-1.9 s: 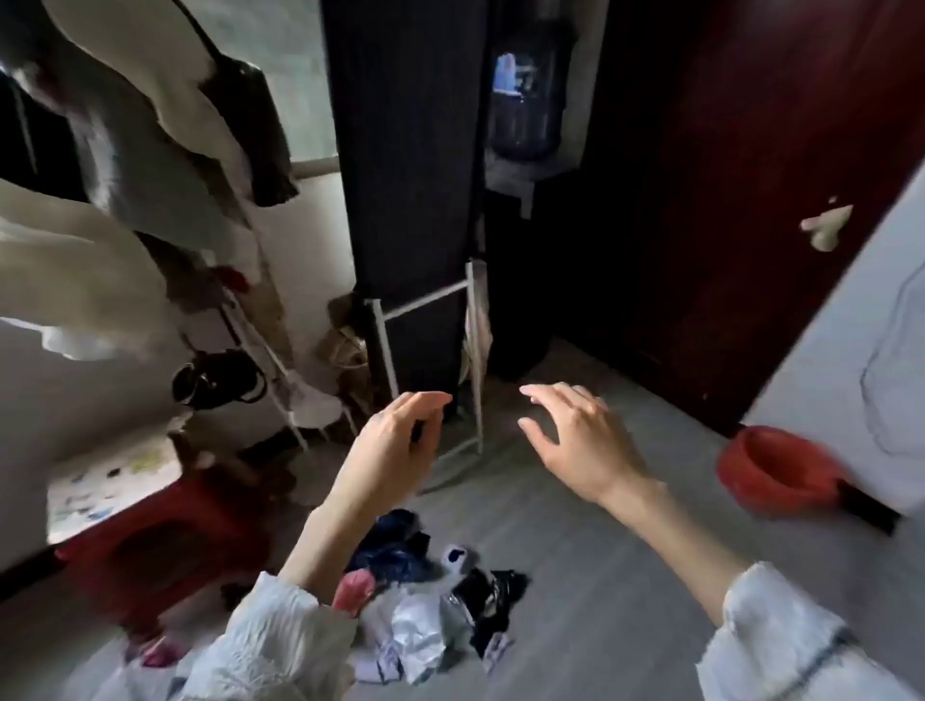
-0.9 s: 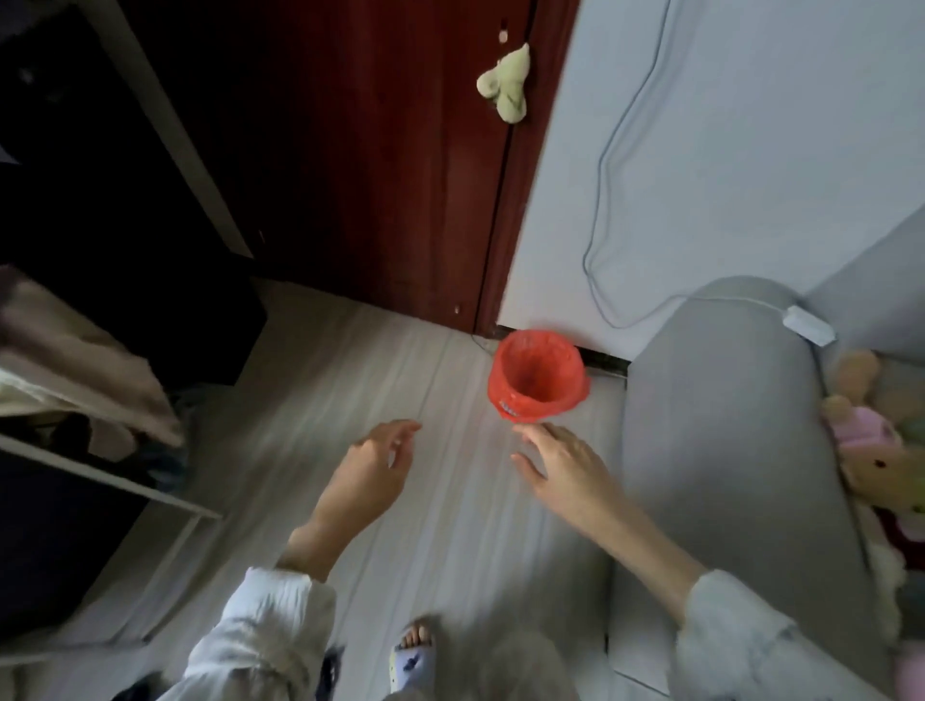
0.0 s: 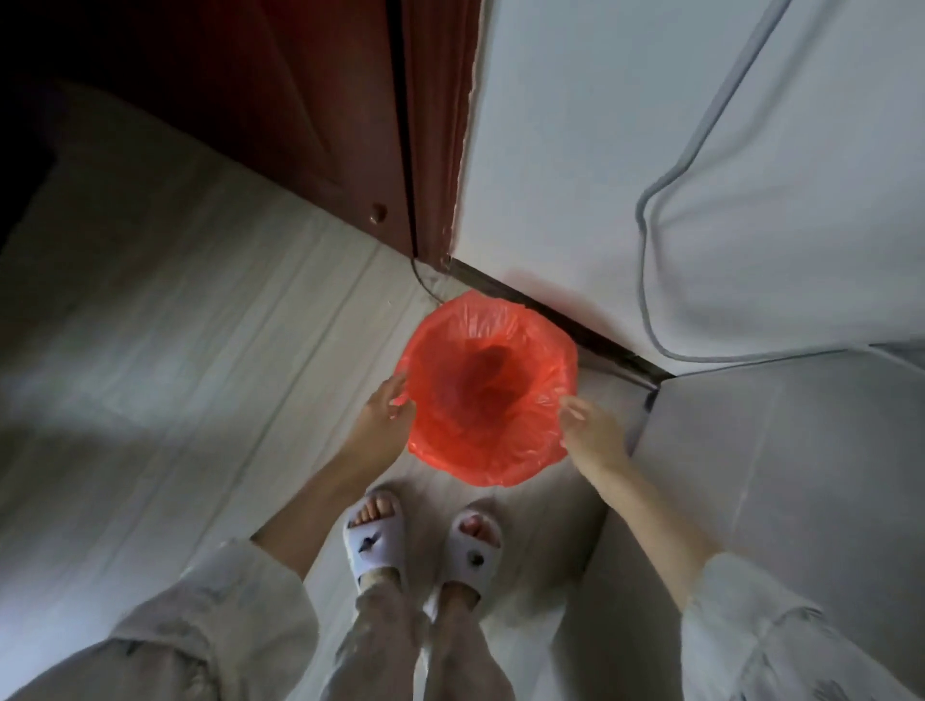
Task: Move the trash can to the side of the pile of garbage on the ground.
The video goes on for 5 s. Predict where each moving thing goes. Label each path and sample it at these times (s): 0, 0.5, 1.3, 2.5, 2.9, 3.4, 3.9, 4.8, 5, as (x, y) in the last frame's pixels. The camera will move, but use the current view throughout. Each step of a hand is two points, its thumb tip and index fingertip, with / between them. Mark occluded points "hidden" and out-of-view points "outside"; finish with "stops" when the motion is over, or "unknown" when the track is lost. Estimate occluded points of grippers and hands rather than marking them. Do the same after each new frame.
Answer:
trash can with red liner: (487, 387) (484, 394) (265, 605) hidden hidden hidden outside outside outside
left hand: (408, 399)/(404, 370) (416, 386)/(417, 375) outside unknown
right hand: (557, 408)/(546, 400) (567, 396)/(554, 392) (386, 599)/(348, 637) unknown

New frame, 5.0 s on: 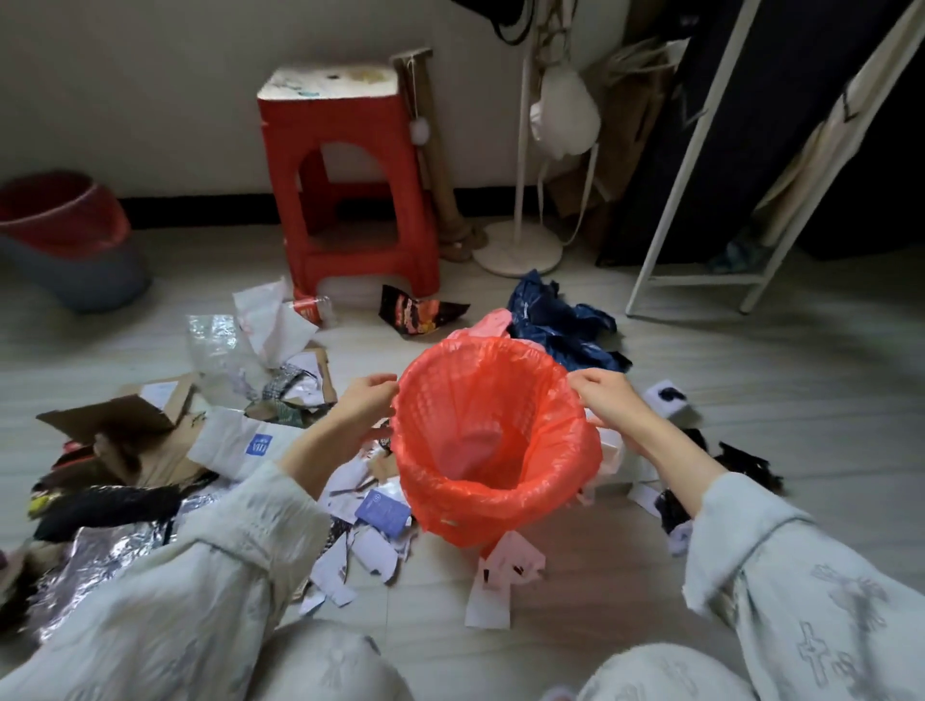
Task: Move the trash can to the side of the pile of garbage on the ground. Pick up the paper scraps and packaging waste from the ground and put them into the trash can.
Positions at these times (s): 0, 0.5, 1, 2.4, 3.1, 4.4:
white paper slip: (488, 603) (488, 603) (488, 603) (513, 612) (495, 458) hidden
white printed paper tag: (515, 558) (515, 558) (515, 558) (564, 607) (570, 467) hidden
left hand: (401, 390)/(414, 384) (521, 455)/(537, 442) (487, 625)/(475, 583) (501, 599)/(513, 575) (472, 462)/(485, 454) (310, 572)/(310, 535)
right hand: (566, 377)/(554, 393) (618, 453)/(607, 465) (558, 574)/(559, 559) (590, 593)/(587, 591) (602, 467)/(598, 450) (361, 543)/(366, 509)

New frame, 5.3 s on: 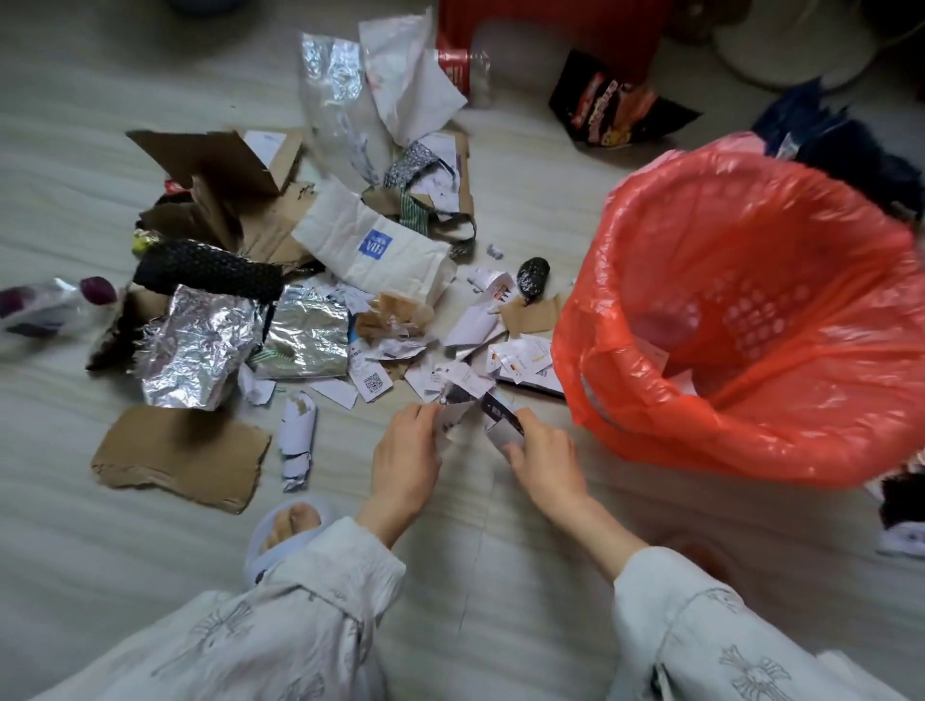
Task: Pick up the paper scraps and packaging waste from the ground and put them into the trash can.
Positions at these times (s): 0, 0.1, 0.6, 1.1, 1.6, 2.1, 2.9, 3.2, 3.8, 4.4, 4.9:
black and silver wrapper scrap with paper: (455, 397) (456, 393) (632, 198) (691, 309) stops
blue card with paper scraps: (500, 419) (507, 411) (736, 266) (726, 336) (719, 380) stops
bunch of white paper scraps: hidden hidden hidden (468, 380) (468, 380) (442, 395) (440, 437) (422, 418) (659, 266) hidden hidden
light blue tag with crumpled paper: hidden hidden (506, 417) (506, 417) (506, 417) (505, 431) (498, 432) (496, 423) (695, 286) hidden hidden
left hand: (431, 433)/(441, 405) (429, 425)/(437, 408) (611, 299)/(635, 271) (695, 317)/(724, 271) (438, 412)/(448, 371) (457, 432)/(468, 402) (430, 450)/(427, 443) (403, 430)/(411, 423) (629, 280)/(637, 259) (508, 327)/(521, 263) (402, 393)/(393, 342)
right hand: (512, 437)/(515, 410) (515, 437)/(522, 409) (793, 330)/(810, 302) (852, 325)/(853, 282) (515, 448)/(514, 404) (520, 445)/(516, 434) (494, 441)/(508, 418) (498, 422)/(500, 423) (774, 291)/(766, 295) (659, 277)/(643, 244) (488, 379)/(505, 335)

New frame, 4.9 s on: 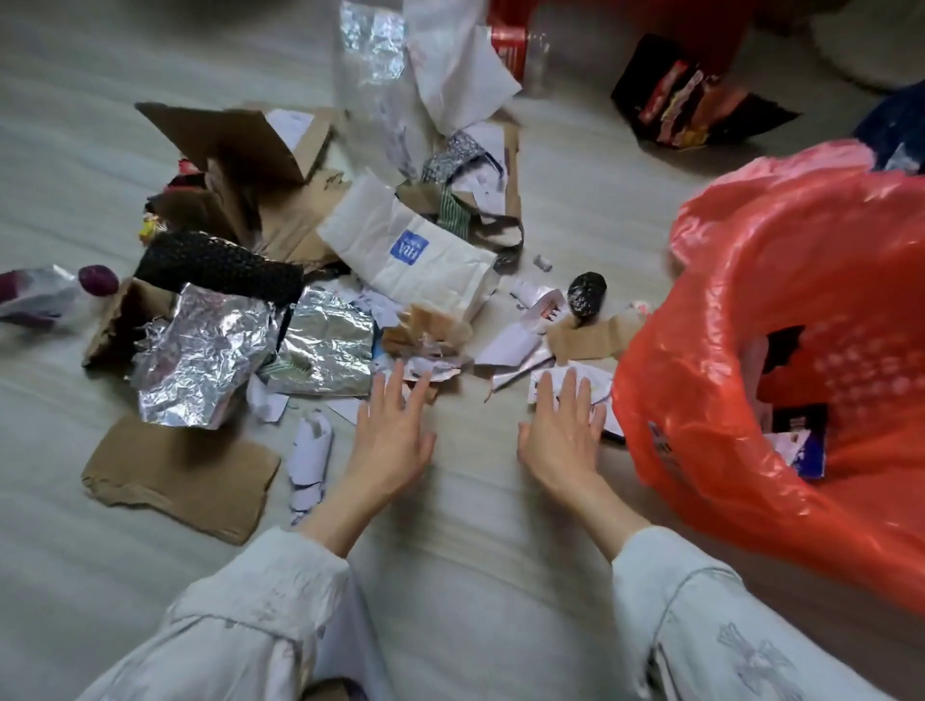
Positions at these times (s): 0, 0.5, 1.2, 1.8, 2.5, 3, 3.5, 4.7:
crumpled white paper scraps: (422, 371) (438, 410) (425, 425) (415, 427) (464, 193) outside hidden hidden
black and white barcode card with tags: (578, 395) (578, 395) (533, 438) (480, 471) (621, 359) (918, 438) hidden hidden
crumpled paper and brown tape scraps: (425, 332) (425, 332) (425, 332) (425, 332) hidden hidden hidden (409, 380)
folded white paper with brown strip: (542, 343) (542, 343) (542, 343) (542, 343) hidden hidden hidden (497, 411)
flat silver foil sheet: (322, 345) (322, 345) (322, 345) (322, 345) (322, 345) (322, 345) (322, 345) (328, 367)
left hand: (430, 426)/(423, 367) (429, 457)/(439, 428) (438, 479)/(430, 419) (405, 472)/(427, 432) (377, 371)/(463, 264) (899, 433)/outside (614, 472)/(649, 418) (433, 433)/(421, 434)
right hand: (527, 417)/(549, 368) (504, 451)/(512, 413) (479, 473)/(519, 398) (524, 468)/(514, 477) (736, 384)/(702, 347) outside (834, 475)/(792, 398) (472, 431)/(490, 422)

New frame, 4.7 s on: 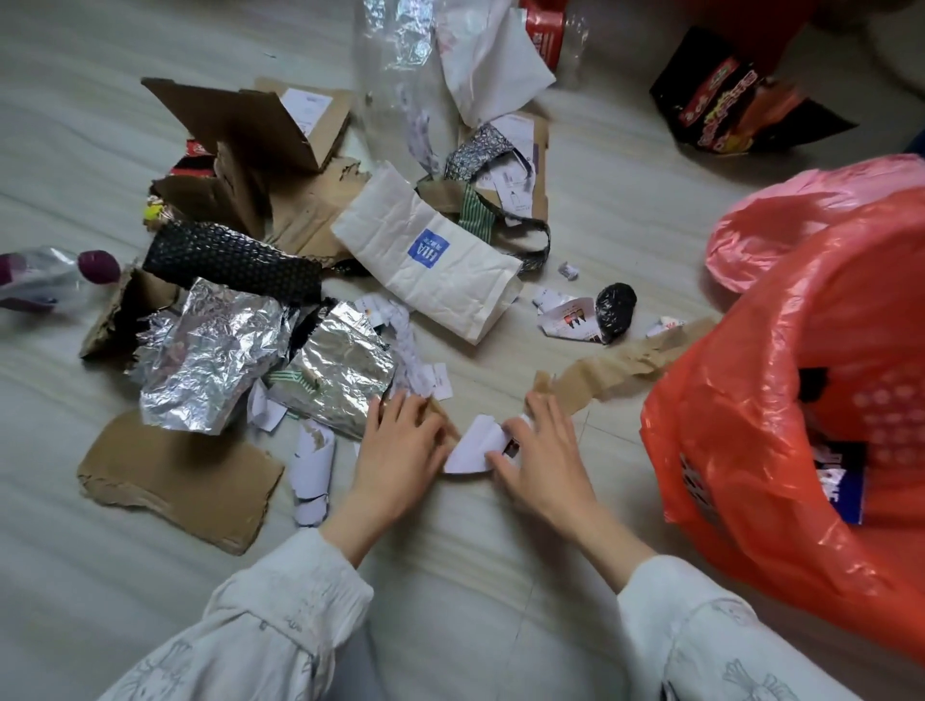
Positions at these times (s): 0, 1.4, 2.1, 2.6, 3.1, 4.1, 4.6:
crumpled paper and brown tape scraps: (421, 387) (446, 390) hidden outside hidden hidden hidden
folded white paper with brown strip: (513, 426) (536, 402) hidden outside outside hidden hidden
flat silver foil sheet: (335, 369) (355, 377) outside (651, 339) (715, 325) (855, 488) (855, 488)
left hand: (445, 448)/(432, 446) (395, 461)/(428, 419) unknown
right hand: (487, 448)/(505, 437) (532, 424)/(512, 383) unknown

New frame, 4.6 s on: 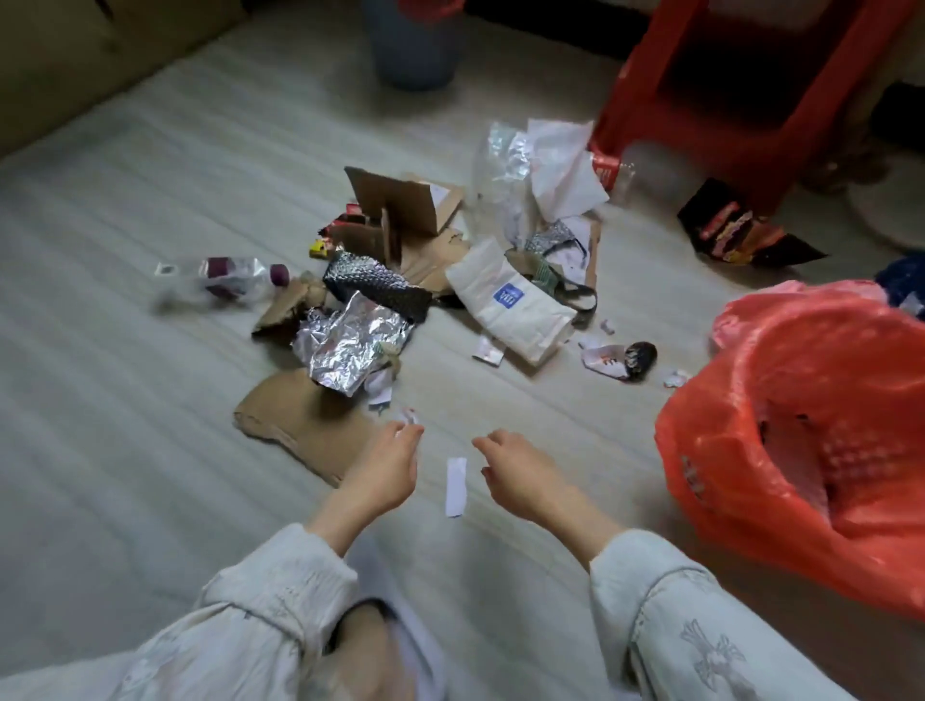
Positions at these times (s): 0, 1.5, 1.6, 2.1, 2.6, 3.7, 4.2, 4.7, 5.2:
rolled white paper: (409, 419) (431, 440) (430, 436) (418, 399) (420, 403) (387, 358) (438, 406) (549, 387) outside
small white paper strip: (455, 487) (469, 504) (480, 482) (508, 476) (486, 439) (431, 397) (474, 407) (632, 379) outside
crumpled silver foil: (351, 343) (351, 343) (351, 343) (351, 343) (351, 343) (343, 343) (383, 390) (487, 365) outside
black bubble wrap strip: (377, 286) (377, 286) (377, 286) (377, 286) (377, 286) (376, 298) (391, 342) (483, 323) outside
left hand: (411, 452)/(419, 423) (423, 457)/(424, 424) (423, 444)/(423, 428) (410, 406)/(410, 394) (401, 415)/(409, 391) (368, 369)/(357, 349) (400, 410)/(406, 403) (499, 409)/(505, 389) (887, 422)/outside
right hand: (491, 463)/(481, 440) (496, 539)/(489, 510) (492, 503)/(501, 487) (524, 473)/(529, 473) (491, 436)/(500, 433) (450, 393)/(446, 389) (500, 404)/(489, 401) (659, 374)/(637, 360) outside

